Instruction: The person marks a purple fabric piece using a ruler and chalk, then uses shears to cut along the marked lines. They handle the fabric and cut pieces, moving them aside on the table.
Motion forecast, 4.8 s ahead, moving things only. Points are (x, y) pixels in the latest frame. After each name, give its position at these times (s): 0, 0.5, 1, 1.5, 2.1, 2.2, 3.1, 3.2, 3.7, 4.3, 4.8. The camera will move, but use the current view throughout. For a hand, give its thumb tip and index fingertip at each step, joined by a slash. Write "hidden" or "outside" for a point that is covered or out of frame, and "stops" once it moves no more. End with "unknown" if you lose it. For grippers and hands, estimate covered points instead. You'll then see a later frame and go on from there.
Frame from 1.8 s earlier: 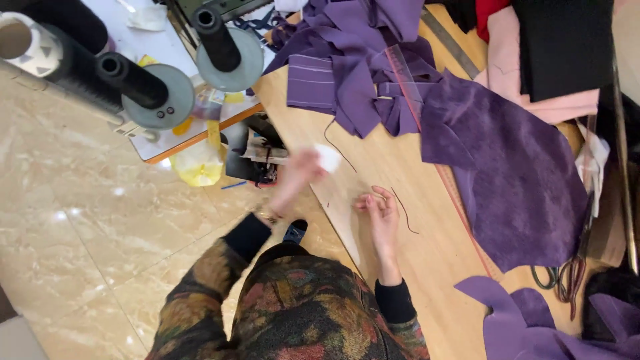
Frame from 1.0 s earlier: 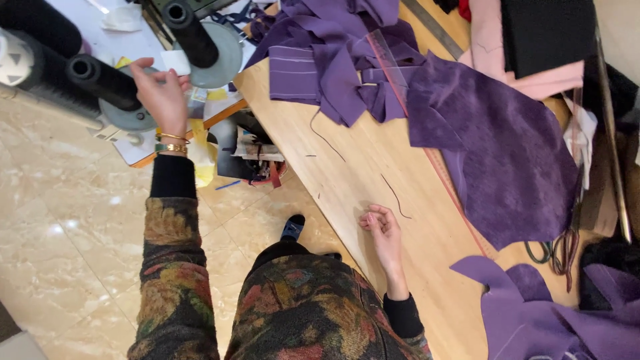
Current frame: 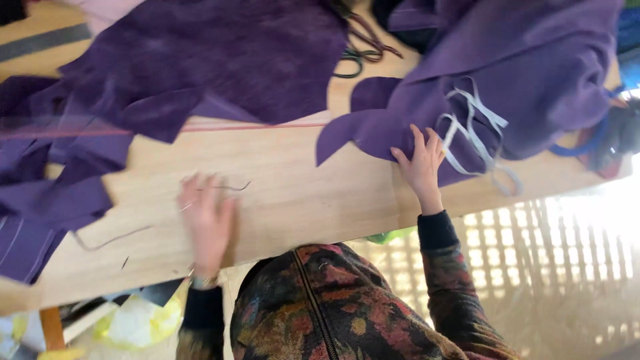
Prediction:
white measuring tape: (472, 130) (465, 130) (407, 135) (293, 128) outside outside stops
dark purple cut fabric piece: (215, 60) (215, 60) (215, 60) (215, 60) (215, 60) (215, 60) (240, 157) (239, 153) (234, 158) (243, 186) (241, 180)
left hand: (224, 198)/(209, 180) (257, 112)/(236, 105) (304, 157)/(269, 128) (258, 203)/(266, 198) outside (186, 92)/(137, 54) (188, 210)/(183, 191) (167, 191)/(159, 173) (180, 230)/(172, 229) (161, 177)/(151, 152) (137, 180)/(110, 182)
right hand: (393, 151)/(412, 127) (464, 134)/(494, 114) (396, 137)/(397, 135) (281, 146)/(273, 128) (368, 175)/(389, 156) (372, 177)/(395, 160) (291, 181)/(292, 174) (294, 160)/(295, 152) (301, 183)/(304, 153) (314, 236)/(314, 226) (308, 246)/(311, 214)

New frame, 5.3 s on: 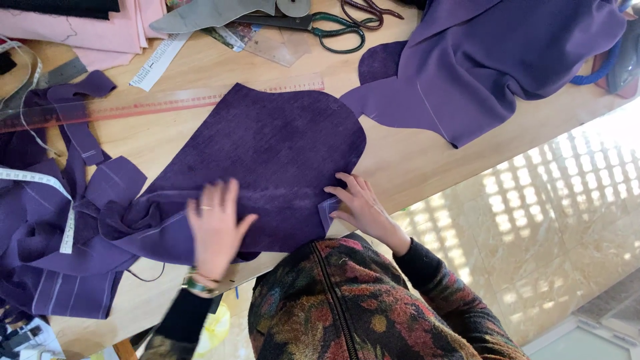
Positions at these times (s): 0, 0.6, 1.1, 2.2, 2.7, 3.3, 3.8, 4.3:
dark purple cut fabric piece: (260, 170) (153, 101) (317, 73) stops
large purple fabric: (490, 60) (490, 60) (511, 34) (471, 87) (431, 108) (426, 150) (505, 52) (427, 59)
left hand: (251, 209)/(228, 184) (157, 120)/(144, 96) (416, 66)/(401, 50) (210, 195)/(194, 212) (436, 110)/(449, 74) (412, 142)/(429, 102) (221, 62)/(221, 60) (209, 129)/(182, 100)
right hand: (329, 214)/(326, 190) (387, 177)/(394, 149) (459, 152)/(469, 125) (500, 145)/(492, 140) (479, 105)/(492, 108) (468, 103)/(509, 52) outside outside

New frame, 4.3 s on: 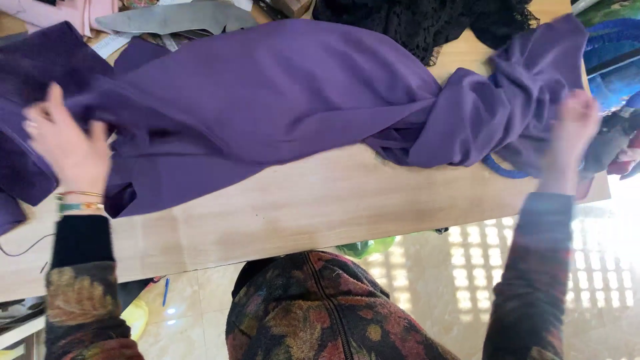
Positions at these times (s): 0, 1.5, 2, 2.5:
large purple fabric: (310, 105) (335, 130) (319, 136) (307, 126)
left hand: (94, 120)/(58, 84) (151, 148)/(162, 125) (46, 124)/(46, 105) (100, 127)/(80, 106)
right hand: (570, 101)/(574, 92) (502, 182)/(571, 193) (596, 145)/(627, 141) (567, 59)/(599, 53)

